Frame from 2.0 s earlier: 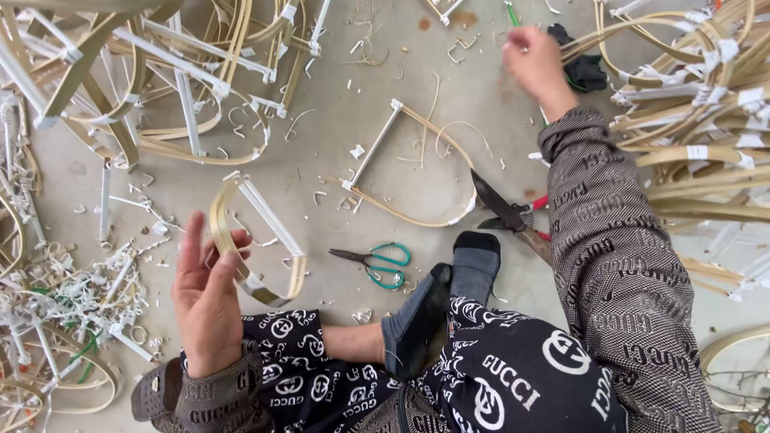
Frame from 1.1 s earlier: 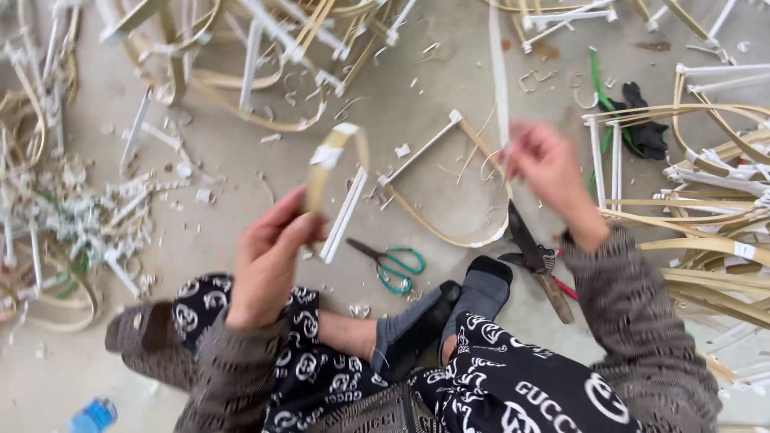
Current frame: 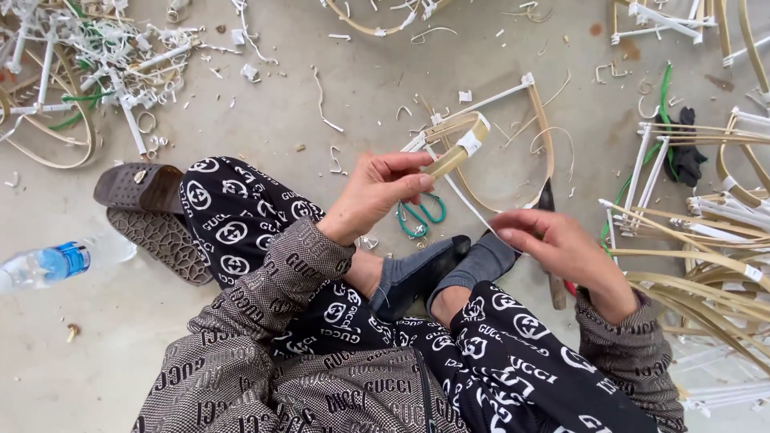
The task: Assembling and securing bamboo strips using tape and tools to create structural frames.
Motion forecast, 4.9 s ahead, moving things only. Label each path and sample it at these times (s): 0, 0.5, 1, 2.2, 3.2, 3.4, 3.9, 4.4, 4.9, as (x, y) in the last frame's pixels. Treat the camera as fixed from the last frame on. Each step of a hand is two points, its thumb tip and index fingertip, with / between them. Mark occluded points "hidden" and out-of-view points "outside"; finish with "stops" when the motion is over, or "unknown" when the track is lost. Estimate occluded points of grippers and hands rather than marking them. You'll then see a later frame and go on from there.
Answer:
U-shaped bamboo frame with double white crossbar: (448, 150) (427, 170) (459, 161) (471, 173) (435, 184) (439, 176) (483, 171) (438, 178) (453, 180)
white binding strip: (463, 198) (460, 231) (449, 231) (455, 231) (485, 148) (492, 140) (503, 226) (512, 155) (503, 179)
left hand: (425, 181)/(434, 161) (448, 205)/(459, 189) (445, 187)/(444, 200) (450, 194)/(449, 194) (464, 232)/(470, 213) (462, 220)/(466, 212) (470, 184)/(472, 182) (464, 221)/(470, 217) (468, 210)/(467, 214)
right hand: (505, 235)/(492, 223) (461, 189)/(461, 176) (473, 204)/(453, 196) (447, 218)/(452, 214) (467, 200)/(466, 210) (481, 171)/(478, 190) (474, 203)/(486, 196) (482, 187)/(493, 192) (506, 170)/(502, 168)

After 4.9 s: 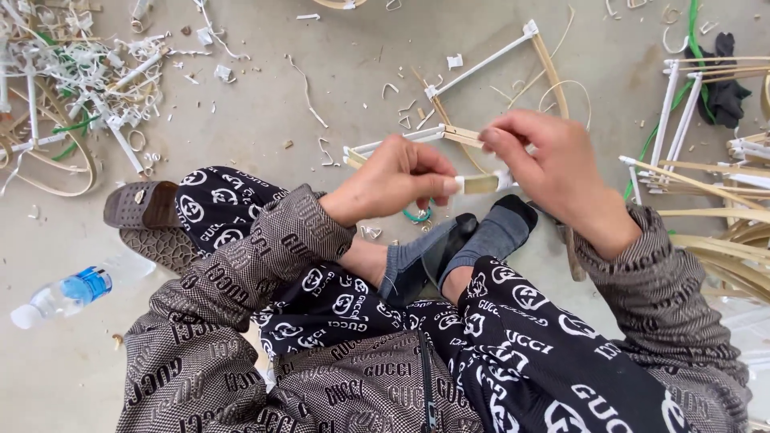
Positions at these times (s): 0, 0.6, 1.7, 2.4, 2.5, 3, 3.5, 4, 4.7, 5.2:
U-shaped bamboo frame with double white crossbar: (433, 156) (440, 152) (444, 167) (599, 143) (609, 145) (467, 115) (556, 146) stops
white binding strip: (487, 147) (500, 164) (538, 179) (525, 133) (525, 129) (511, 94) (476, 133) (464, 145) stops
left hand: (453, 186)/(453, 190) (461, 182)/(463, 190) (451, 212)/(453, 205) (443, 165)/(468, 139) (467, 158)/(457, 122) (454, 147)/(461, 134) (445, 142)/(453, 128) (447, 142)/(455, 130) (450, 146)/(460, 134) (450, 150)/(460, 138)
right hand: (488, 137)/(485, 135) (474, 165)/(485, 157) (538, 131)/(526, 136) (482, 162)/(476, 156) (484, 143)/(481, 140) (501, 105)/(498, 101) (491, 130)/(491, 117) (470, 140)/(470, 130) (471, 137)/(476, 130) (470, 146)/(473, 139)

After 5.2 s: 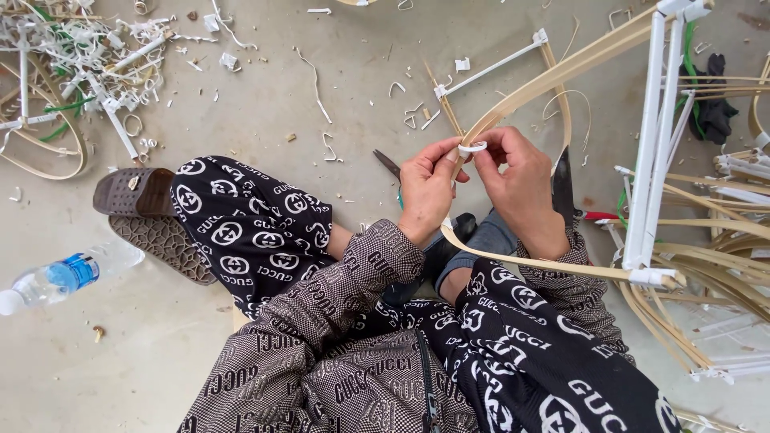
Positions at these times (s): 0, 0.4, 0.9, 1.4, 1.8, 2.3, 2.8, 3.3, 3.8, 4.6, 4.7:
U-shaped bamboo frame with double white crossbar: (565, 156) (566, 163) (568, 169) (573, 164) (576, 175) (580, 180) (559, 180) (568, 188) (535, 172) (460, 138) (461, 134)
white binding strip: (474, 148) (472, 149) (475, 150) (477, 153) (477, 152) (471, 154) (468, 153) (465, 154) (461, 138) (387, 127) (388, 125)
teal-handled scissors: (392, 168) (392, 168) (392, 168) (392, 168) (392, 168) (392, 168) (392, 168) (392, 168) (392, 168) (427, 189) (429, 190)
left hand: (454, 150)/(464, 139) (455, 152)/(465, 141) (454, 152)/(464, 141) (455, 152)/(466, 143) (455, 152)/(466, 142) (449, 154)/(460, 144) (444, 155)/(457, 145) (445, 153)/(458, 143) (421, 147)/(429, 132) (341, 120)/(346, 106) (340, 119)/(345, 105)
right hand: (476, 149)/(479, 142) (471, 155)/(475, 144) (472, 155)/(476, 145) (475, 154)/(481, 145) (472, 156)/(474, 147) (467, 157)/(471, 145) (469, 145)/(473, 140) (464, 150)/(464, 141) (478, 138)/(482, 132) (433, 218)/(432, 193) (430, 222)/(435, 193)

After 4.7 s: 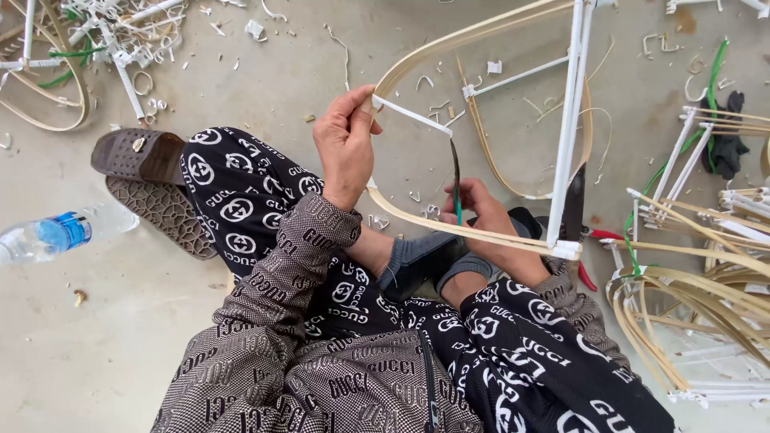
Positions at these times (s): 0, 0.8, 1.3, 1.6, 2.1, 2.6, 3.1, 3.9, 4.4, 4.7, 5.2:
U-shaped bamboo frame with double white crossbar: (487, 135) (491, 130) (535, 191) (537, 201) (542, 179) (549, 183) (551, 171) (548, 175) (552, 209) (552, 211) (566, 215)
white binding strip: (414, 115) (410, 106) (455, 152) (456, 155) (456, 136) (453, 139) (444, 138) (448, 134) (452, 139) (453, 139) (452, 149)
left hand: (366, 102)/(373, 89) (368, 95)/(376, 82) (425, 132)/(434, 119) (432, 136)/(439, 124) (435, 140)/(445, 131) (442, 141)/(453, 132) (436, 140)/(445, 132) (436, 135)/(442, 126) (444, 136)/(454, 127) (445, 135)/(455, 127) (452, 125)/(464, 107)
right hand: (440, 220)/(449, 191) (450, 194)/(476, 176) (472, 156)/(465, 153) (467, 154)/(461, 154) (469, 136)/(467, 123) (462, 141)/(458, 128) (444, 159)/(452, 136) (445, 160)/(470, 132) (441, 171)/(436, 181) (443, 170)/(441, 173) (449, 186)/(445, 192)

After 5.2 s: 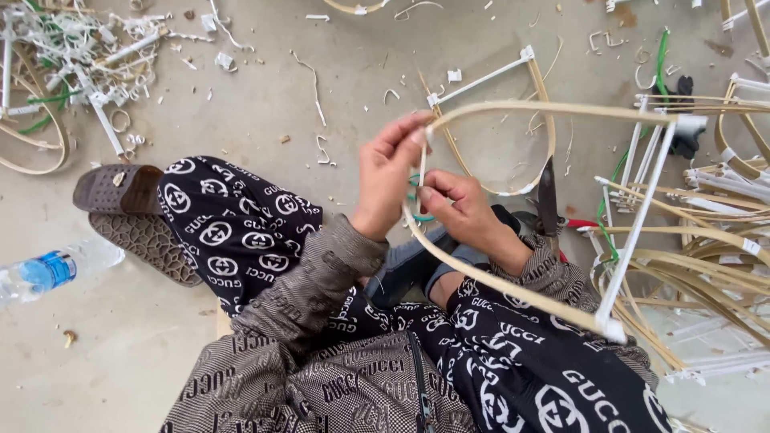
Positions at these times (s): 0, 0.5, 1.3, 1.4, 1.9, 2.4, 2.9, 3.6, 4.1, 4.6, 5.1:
U-shaped bamboo frame with double white crossbar: (535, 210) (396, 113) (398, 103) (392, 81) (236, 58) (252, 34) (260, 45) (439, 193) (384, 209) (424, 240) (446, 243)
white binding strip: (423, 159) (431, 172) (433, 168) (409, 183) (330, 112) (426, 109) hidden hidden hidden hidden hidden
teal-handled scissors: (416, 202) (416, 202) (416, 202) (416, 202) (410, 187) (437, 182) (431, 179) (412, 185) stops
dark-bladed knife with wooden handle: (547, 212) (547, 212) (547, 212) (547, 212) (547, 212) (547, 212) (547, 212) (547, 212) (547, 212) (609, 210) (688, 258)
left hand: (420, 137)/(429, 120) (408, 153)/(417, 117) (425, 159)/(428, 148) (422, 152)/(424, 141) (233, 78)/(233, 37) (355, 132)/(344, 107) (370, 147)/(362, 123) (406, 304)/(424, 298) (446, 183)/(454, 175) (397, 171)/(408, 163) (436, 176)/(449, 172)
right hand: (425, 194)/(422, 201) (442, 195)/(450, 168) (446, 176)/(449, 189) (422, 197)/(423, 203) (431, 212)/(427, 180) (421, 201)/(436, 168) (413, 190)/(433, 185) (480, 136)/(477, 120) (510, 170)/(506, 155) (543, 207)/(551, 198) (536, 205)/(526, 177)

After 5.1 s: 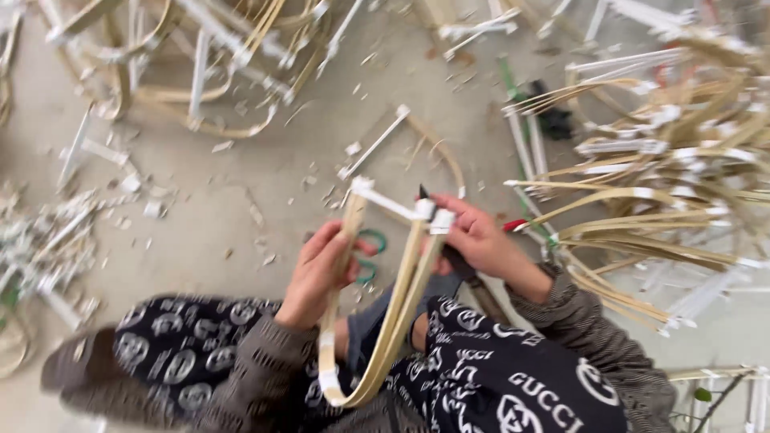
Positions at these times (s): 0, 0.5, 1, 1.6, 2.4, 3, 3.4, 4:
U-shaped bamboo frame with double white crossbar: (379, 289) (415, 312) (430, 347) (434, 339) (418, 340) (379, 255) (317, 230) (180, 226)
dark-bladed knife with wooden handle: (461, 265) (440, 275) (426, 288) (405, 290) (421, 272) (425, 255) (387, 234) (370, 193)
left hand: (344, 236)/(357, 226) (375, 243)/(392, 239) (374, 272)/(394, 261) (375, 266)/(395, 256) (360, 274)/(379, 263) (359, 256)/(370, 250) (344, 248)/(351, 247) (247, 223)/(258, 207)
right hand: (438, 223)/(422, 202) (412, 246)/(397, 222) (414, 269)/(403, 252) (406, 271)/(392, 237) (412, 254)/(400, 230) (398, 261)/(382, 218) (380, 241)/(358, 214) (347, 198)/(334, 159)

